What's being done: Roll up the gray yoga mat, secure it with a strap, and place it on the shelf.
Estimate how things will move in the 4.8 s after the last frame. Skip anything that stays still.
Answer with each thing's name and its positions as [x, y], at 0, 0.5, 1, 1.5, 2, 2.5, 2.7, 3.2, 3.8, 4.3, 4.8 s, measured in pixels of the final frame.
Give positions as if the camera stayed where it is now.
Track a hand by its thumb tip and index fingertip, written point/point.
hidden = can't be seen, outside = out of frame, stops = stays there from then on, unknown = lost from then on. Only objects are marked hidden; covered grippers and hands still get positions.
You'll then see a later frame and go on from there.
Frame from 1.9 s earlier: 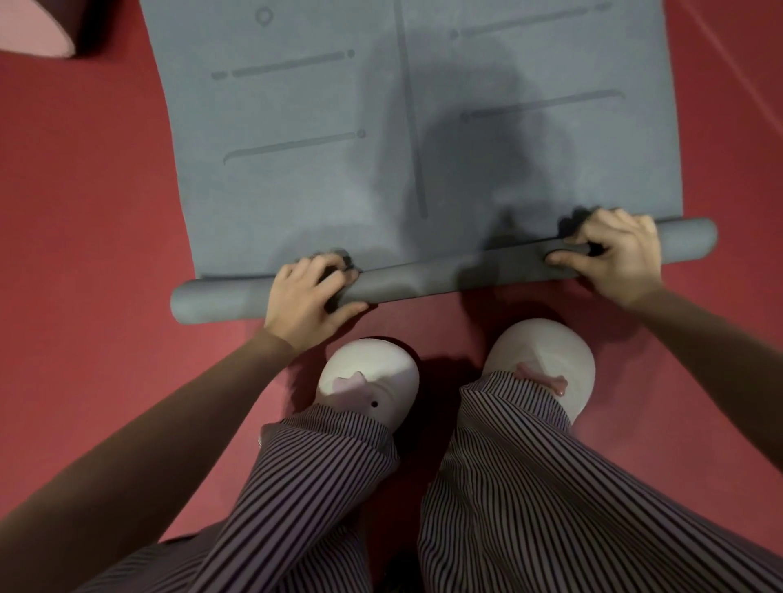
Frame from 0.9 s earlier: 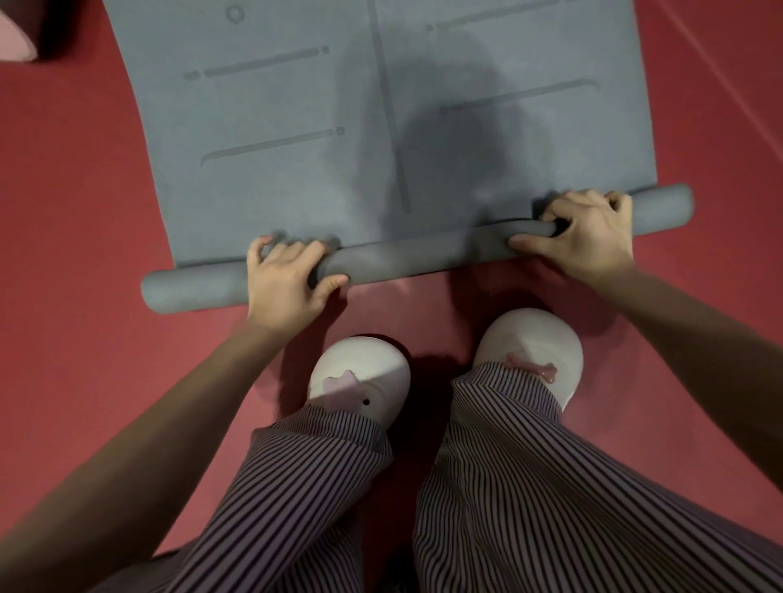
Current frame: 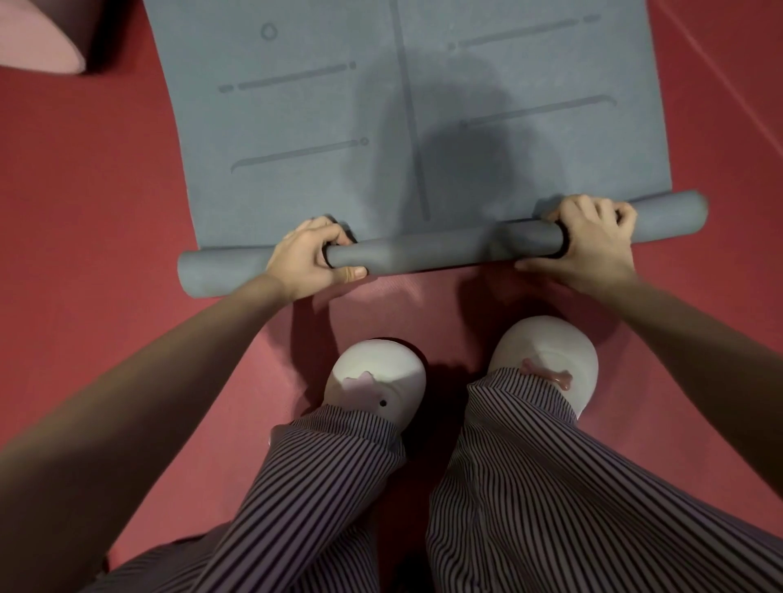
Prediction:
gray yoga mat: [421, 134] [412, 133] [402, 148] [402, 138] [400, 136] [400, 130] [397, 125] [398, 122] [397, 141] [396, 134] [397, 118]
left hand: [364, 271]/[347, 252] [356, 268]/[334, 269] [354, 294]/[343, 259] [355, 256]/[346, 241] [359, 263]/[351, 230] [356, 245]/[355, 212] [364, 249]/[350, 215] [369, 237]/[355, 200] [367, 266]/[358, 238] [377, 267]/[373, 224] [385, 240]/[390, 196]
right hand: [514, 268]/[545, 224] [508, 246]/[538, 230] [496, 264]/[529, 256] [487, 281]/[506, 234] [487, 251]/[501, 225] [471, 254]/[489, 213] [474, 236]/[489, 203] [472, 207]/[487, 183] [470, 244]/[476, 221] [450, 261]/[464, 220] [442, 227]/[450, 193]

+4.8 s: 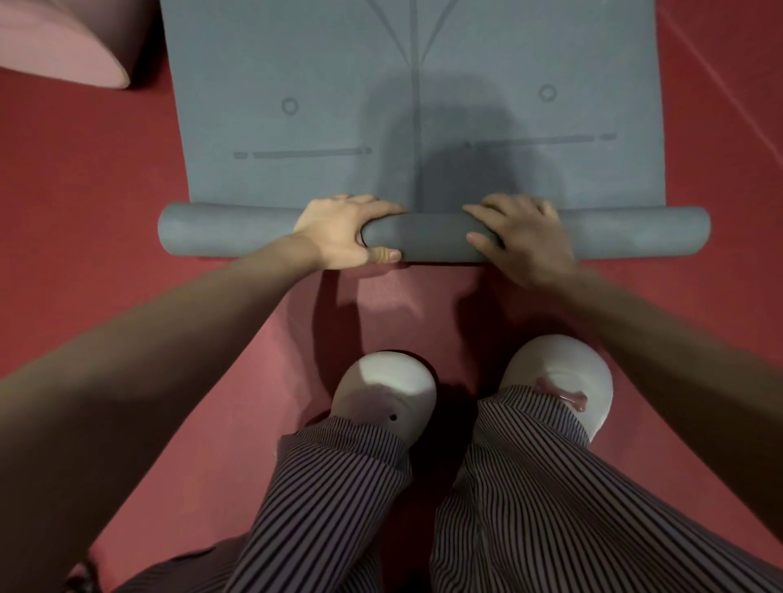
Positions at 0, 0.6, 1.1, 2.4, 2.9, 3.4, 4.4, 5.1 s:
gray yoga mat: [420, 132] [420, 134] [422, 148] [425, 150] [425, 130] [426, 127] [418, 109] [417, 93]
left hand: [402, 252]/[407, 208] [401, 251]/[405, 213] [415, 302]/[410, 240] [418, 307]/[387, 259] [407, 300]/[391, 247] [410, 292]/[398, 236] [411, 254]/[401, 200] [411, 233]/[402, 175]
right hand: [460, 241]/[467, 208] [459, 267]/[466, 217] [463, 297]/[471, 256] [456, 294]/[451, 243] [456, 296]/[452, 248] [443, 303]/[448, 245] [436, 263]/[445, 200] [438, 245]/[449, 171]

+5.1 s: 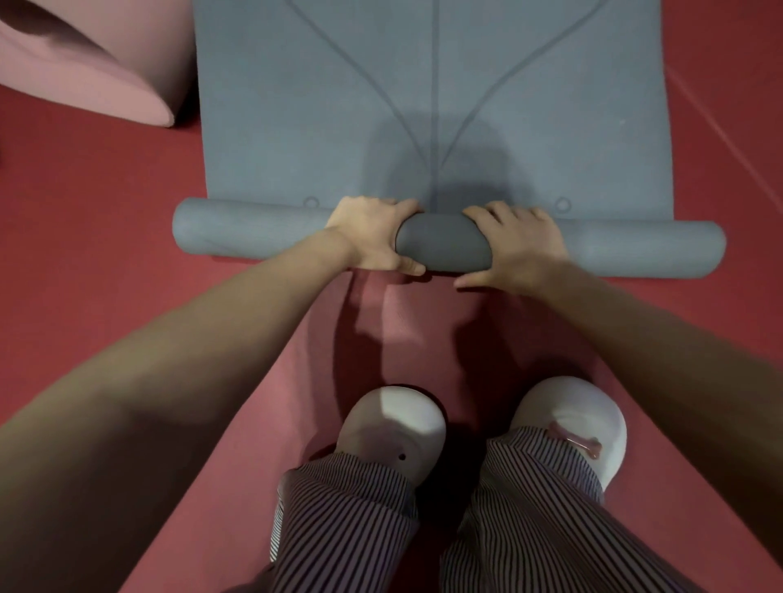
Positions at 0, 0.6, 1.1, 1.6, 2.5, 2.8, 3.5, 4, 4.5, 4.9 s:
gray yoga mat: [438, 138] [442, 150] [446, 147] [451, 164] [451, 158] [452, 155] [453, 150] [457, 175] [456, 168] [457, 160]
left hand: [426, 269]/[419, 212] [429, 309]/[432, 237] [434, 284]/[434, 230] [435, 296]/[433, 272] [449, 279]/[438, 239] [452, 279]/[434, 229] [448, 285]/[439, 229] [451, 324]/[444, 274] [457, 303]/[438, 246] [454, 296]/[443, 235]
right hand: [452, 283]/[465, 210] [455, 302]/[463, 250] [452, 292]/[470, 232] [458, 314]/[467, 265] [461, 330]/[475, 252] [466, 316]/[476, 248] [449, 283]/[455, 224] [456, 321]/[465, 259] [446, 305]/[461, 253] [449, 280]/[456, 237]

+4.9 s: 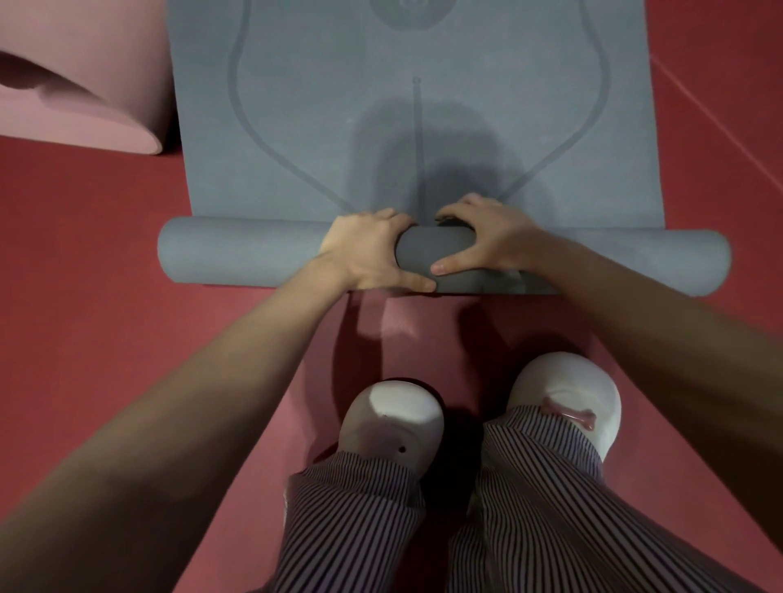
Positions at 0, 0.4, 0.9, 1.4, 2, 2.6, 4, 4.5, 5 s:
gray yoga mat: [423, 149] [422, 145] [428, 164] [423, 156] [423, 160] [432, 180] [435, 167] [435, 157] [441, 184]
left hand: [436, 285]/[420, 226] [442, 264]/[413, 238] [442, 310]/[424, 243] [451, 259]/[430, 233] [424, 300]/[426, 211] [424, 337]/[435, 283] [443, 277]/[424, 227] [448, 274]/[414, 218] [462, 306]/[432, 281]
right hand: [429, 269]/[434, 225] [438, 284]/[442, 213] [446, 306]/[440, 260] [436, 306]/[457, 228] [435, 282]/[451, 215] [444, 316]/[447, 290] [440, 303]/[461, 233] [439, 274]/[446, 221] [454, 313]/[452, 274]

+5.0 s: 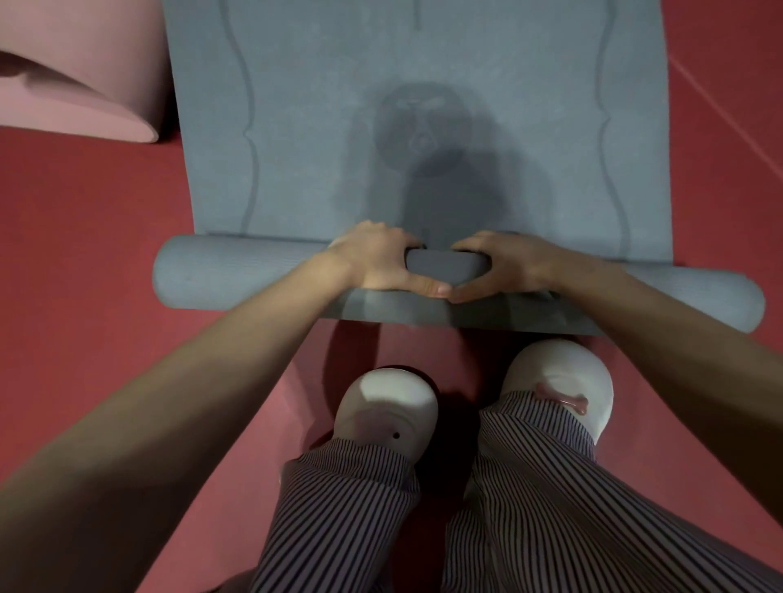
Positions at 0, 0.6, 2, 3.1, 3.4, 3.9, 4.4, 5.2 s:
gray yoga mat: [433, 169] [434, 159] [434, 139] [442, 160] [440, 158] [443, 146] [441, 140] [439, 124]
left hand: [455, 293]/[425, 268] [444, 294]/[427, 226] [432, 266]/[407, 188] [455, 276]/[450, 223] [448, 306]/[451, 221] [457, 270]/[460, 205] [438, 280]/[451, 179] [429, 259]/[433, 153]
right hand: [447, 300]/[445, 261] [439, 282]/[446, 229] [448, 266]/[458, 186] [442, 305]/[453, 239] [444, 287]/[451, 235] [441, 280]/[459, 204] [447, 243]/[458, 188] [451, 235]/[466, 157]

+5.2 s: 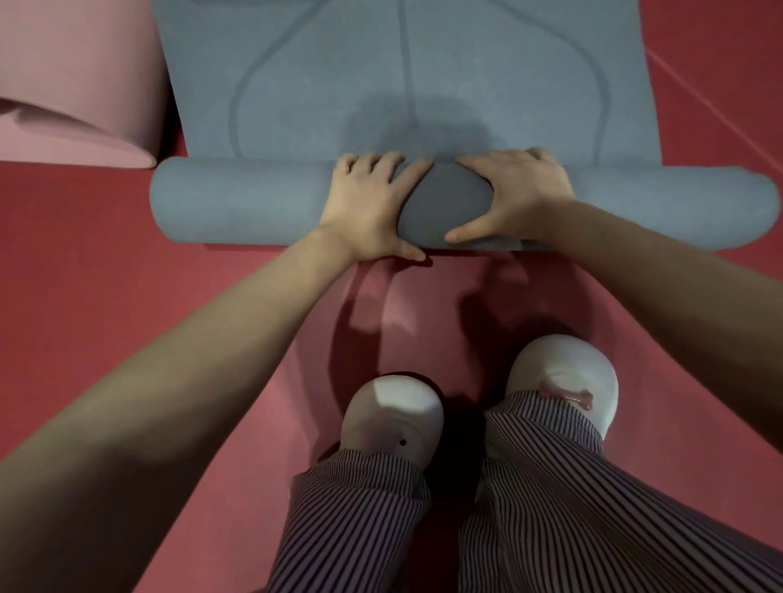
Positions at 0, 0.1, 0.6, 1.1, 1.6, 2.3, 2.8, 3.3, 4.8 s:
gray yoga mat: [426, 131] [426, 129] [428, 138] [424, 150] [427, 141] [423, 133] [425, 131] [424, 179] [424, 165]
left hand: [425, 264]/[422, 159] [427, 258]/[422, 158] [436, 268]/[431, 183] [449, 282]/[439, 246] [448, 294]/[432, 203] [446, 256]/[430, 180] [434, 262]/[434, 168] [440, 319]/[437, 277] [442, 283]/[415, 193]
right hand: [444, 239]/[454, 162] [446, 241]/[459, 157] [456, 253]/[460, 188] [462, 290]/[454, 218] [446, 270]/[445, 201] [441, 273]/[464, 189] [439, 257]/[454, 164] [444, 310]/[450, 272] [431, 270]/[438, 197]

